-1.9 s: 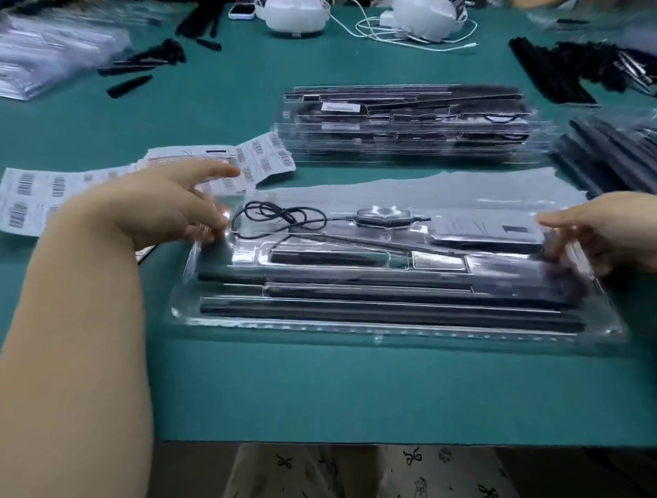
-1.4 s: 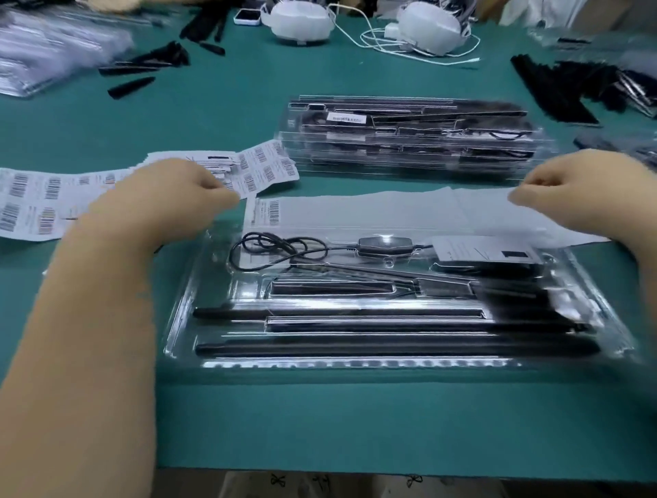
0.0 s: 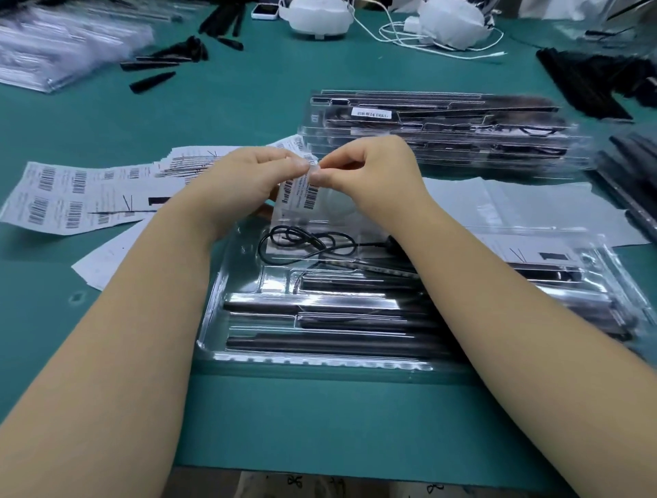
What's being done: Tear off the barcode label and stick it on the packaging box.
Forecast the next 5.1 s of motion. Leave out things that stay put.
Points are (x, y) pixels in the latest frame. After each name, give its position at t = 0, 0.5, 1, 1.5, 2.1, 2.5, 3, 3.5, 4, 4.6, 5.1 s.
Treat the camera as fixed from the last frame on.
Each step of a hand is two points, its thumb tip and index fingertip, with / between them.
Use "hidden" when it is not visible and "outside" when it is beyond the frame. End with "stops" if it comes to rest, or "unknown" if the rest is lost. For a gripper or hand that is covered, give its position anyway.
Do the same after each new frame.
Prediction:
long white label backing sheet: (452, 207) (458, 211) (459, 211) (456, 210) (456, 210) (455, 210) (448, 199) (452, 203) (451, 207) (450, 212) (481, 213)
small barcode sticker: (311, 195) (314, 194) (311, 198) (308, 201) (308, 199) (307, 193) (303, 171) (306, 181) (297, 184) (308, 174) (394, 134)
left hand: (310, 165)/(319, 183) (306, 155)/(322, 178) (298, 167)/(296, 177) (289, 170)/(295, 177) (287, 172)/(290, 177) (281, 175)/(295, 168) (291, 195)/(290, 181) (287, 199)/(289, 200) (296, 188)/(308, 140) (291, 186)/(300, 140) (293, 191)/(300, 157)
right hand: (306, 171)/(313, 168) (303, 163)/(321, 182) (298, 170)/(288, 158) (300, 172)/(284, 161) (302, 178)/(300, 167) (277, 203)/(301, 181) (299, 198)/(303, 152) (287, 189)/(298, 178) (296, 179)/(306, 189) (312, 169)/(322, 183) (407, 138)/(419, 149)

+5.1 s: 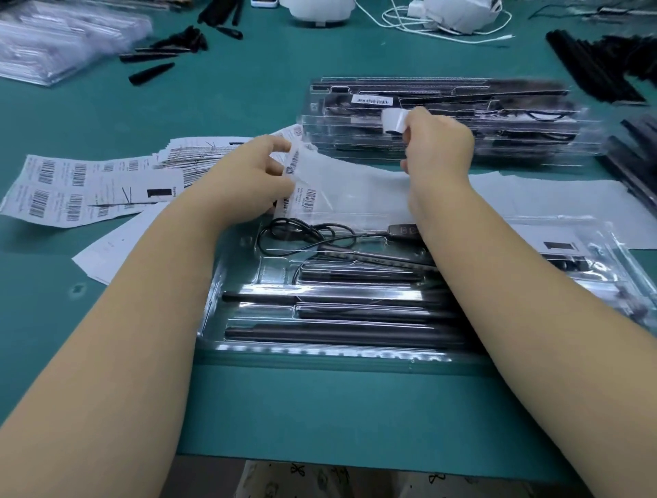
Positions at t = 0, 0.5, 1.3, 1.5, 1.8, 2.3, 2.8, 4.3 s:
clear plastic package with black rods: (423, 289) (423, 289) (423, 289) (430, 294) (433, 294) (437, 293) (463, 265) (492, 266)
long white label backing sheet: (483, 200) (470, 192) stops
small barcode sticker: (394, 121) (325, 115) (456, 6) (393, 156) (381, 169) (384, 162) (431, 126) (385, 215)
left hand: (292, 182)/(299, 146) (294, 145)/(317, 135) (349, 216)/(346, 211) (346, 216)/(343, 215) (346, 217)/(344, 217) (346, 221)/(339, 224) (268, 145)/(281, 128) (359, 196)/(346, 215)
right hand: (408, 125)/(421, 135) (315, 124)/(314, 149) (434, 51)/(442, 27) (409, 251)/(393, 161) (404, 251)/(378, 170) (404, 251)/(388, 164) (466, 215)/(427, 130) (404, 205)/(408, 223)

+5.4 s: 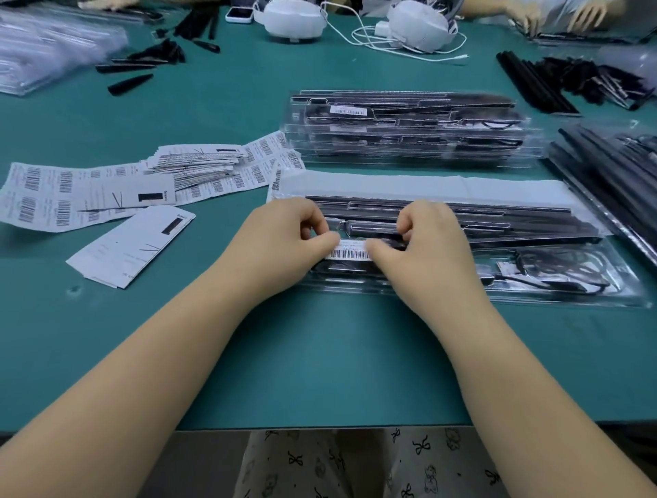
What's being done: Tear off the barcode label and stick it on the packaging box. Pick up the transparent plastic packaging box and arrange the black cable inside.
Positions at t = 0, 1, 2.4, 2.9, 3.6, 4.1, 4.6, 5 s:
clear plastic package with black rods: (462, 249) (452, 242) (420, 98) (436, 91) stops
small barcode sticker: (350, 251) (347, 250) (336, 95) (343, 93) stops
clear plastic package with black rods: hidden hidden hidden hidden outside outside outside (437, 74)
black USB cable: hidden hidden hidden hidden hidden hidden outside (581, 155)
left hand: (335, 234)/(324, 240) (294, 221)/(284, 210) (271, 101)/(285, 80) (348, 96)/(363, 91) outside outside (614, 161)/(610, 163) (368, 148)/(380, 149)
right hand: (371, 237)/(392, 236) (567, 257)/(594, 250) (522, 89)/(514, 98) (594, 186)/(632, 150) outside outside outside (622, 199)/(609, 227)

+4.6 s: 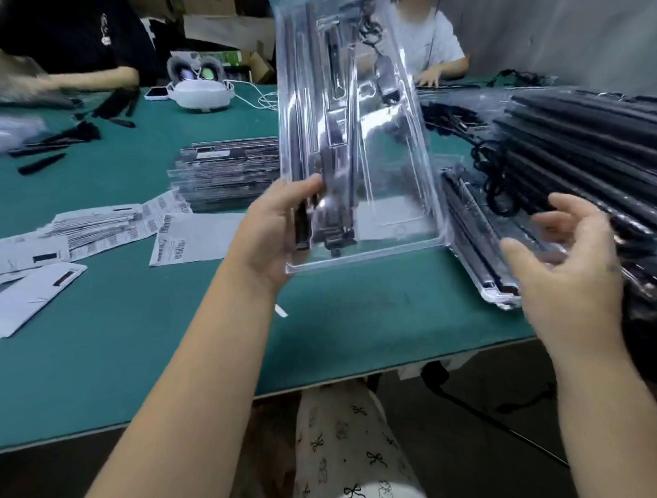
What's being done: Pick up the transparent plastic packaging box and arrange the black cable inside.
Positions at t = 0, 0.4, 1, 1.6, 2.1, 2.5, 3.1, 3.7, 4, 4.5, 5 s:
clear plastic package with black rods: (354, 133) (220, 144) (216, 214) (251, 246) (250, 269) stops
black USB cable: (497, 177) (360, 180) (311, 174) (294, 201) (257, 206) (218, 230) (212, 234) (215, 243) (209, 236) (224, 226) (239, 231)
left hand: (328, 185)/(335, 186) (193, 196)/(211, 195) (180, 244)/(201, 235) (189, 270)/(209, 237) (211, 233)/(210, 206) (227, 189)/(229, 193) (229, 197)/(221, 203) (192, 171)/(200, 185) (205, 168)/(222, 171) (226, 181)/(231, 213) (267, 200)/(258, 218)
right hand: (502, 236)/(533, 196) (392, 206)/(397, 226) (334, 140)/(327, 164) (322, 164)/(320, 201) (270, 151)/(268, 181) (223, 162)/(239, 184) (218, 245)/(234, 253) (215, 234)/(236, 260) (210, 252)/(232, 272) (244, 240)/(263, 263) (265, 206)/(258, 207)

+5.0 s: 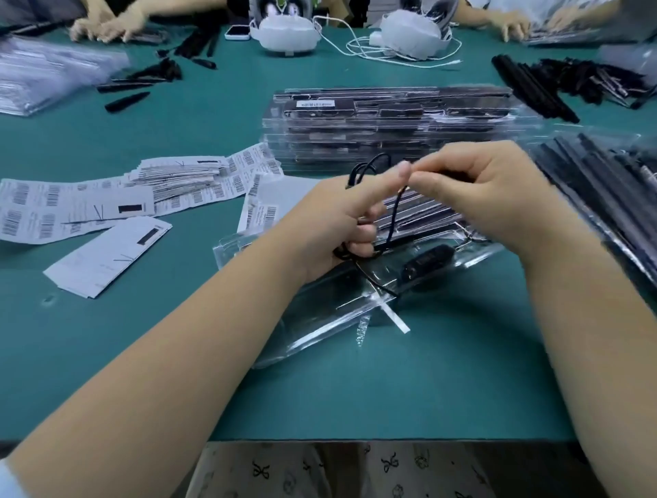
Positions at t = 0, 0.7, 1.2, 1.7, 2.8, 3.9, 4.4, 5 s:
black USB cable: (364, 211) (360, 184) (369, 194) (400, 201) (378, 225) (382, 229) (391, 207) (383, 221)
left hand: (411, 172)/(391, 195) (399, 155)/(365, 194) (396, 171)/(387, 198) (418, 177)/(440, 173) (375, 147)/(391, 250) (425, 228)/(424, 213) (429, 213)/(408, 220) (413, 164)/(400, 204)
right hand: (403, 180)/(400, 181) (409, 156)/(406, 155) (362, 233)/(385, 222) (390, 249)/(388, 242) (357, 211)/(343, 196) (386, 177)/(371, 176) (408, 245)/(390, 207) (373, 239)/(392, 256)

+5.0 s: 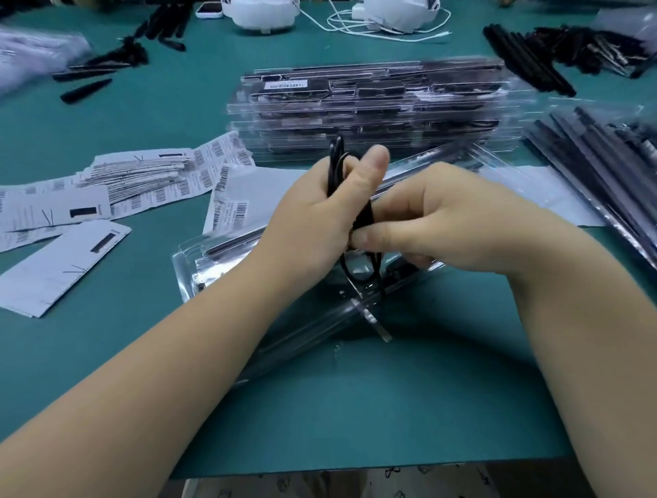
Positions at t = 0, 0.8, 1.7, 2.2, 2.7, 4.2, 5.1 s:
clear plastic package with black rods: (349, 269) (349, 269) (349, 269) (349, 269) (342, 252) (363, 201) (375, 194)
black USB cable: (356, 218) (357, 206) (354, 200) (348, 201) (357, 193) (266, 258) (282, 247)
left hand: (386, 151)/(378, 196) (369, 142)/(416, 161) (370, 141)/(386, 191) (358, 167)/(370, 197) (281, 401)/(334, 288) (250, 247)/(263, 217) (276, 262)/(286, 243)
right hand: (345, 239)/(366, 258) (359, 212)/(357, 240) (346, 219)/(335, 232) (339, 220)/(331, 234) (339, 205)/(333, 218) (272, 253)/(277, 240) (345, 253)/(331, 270)

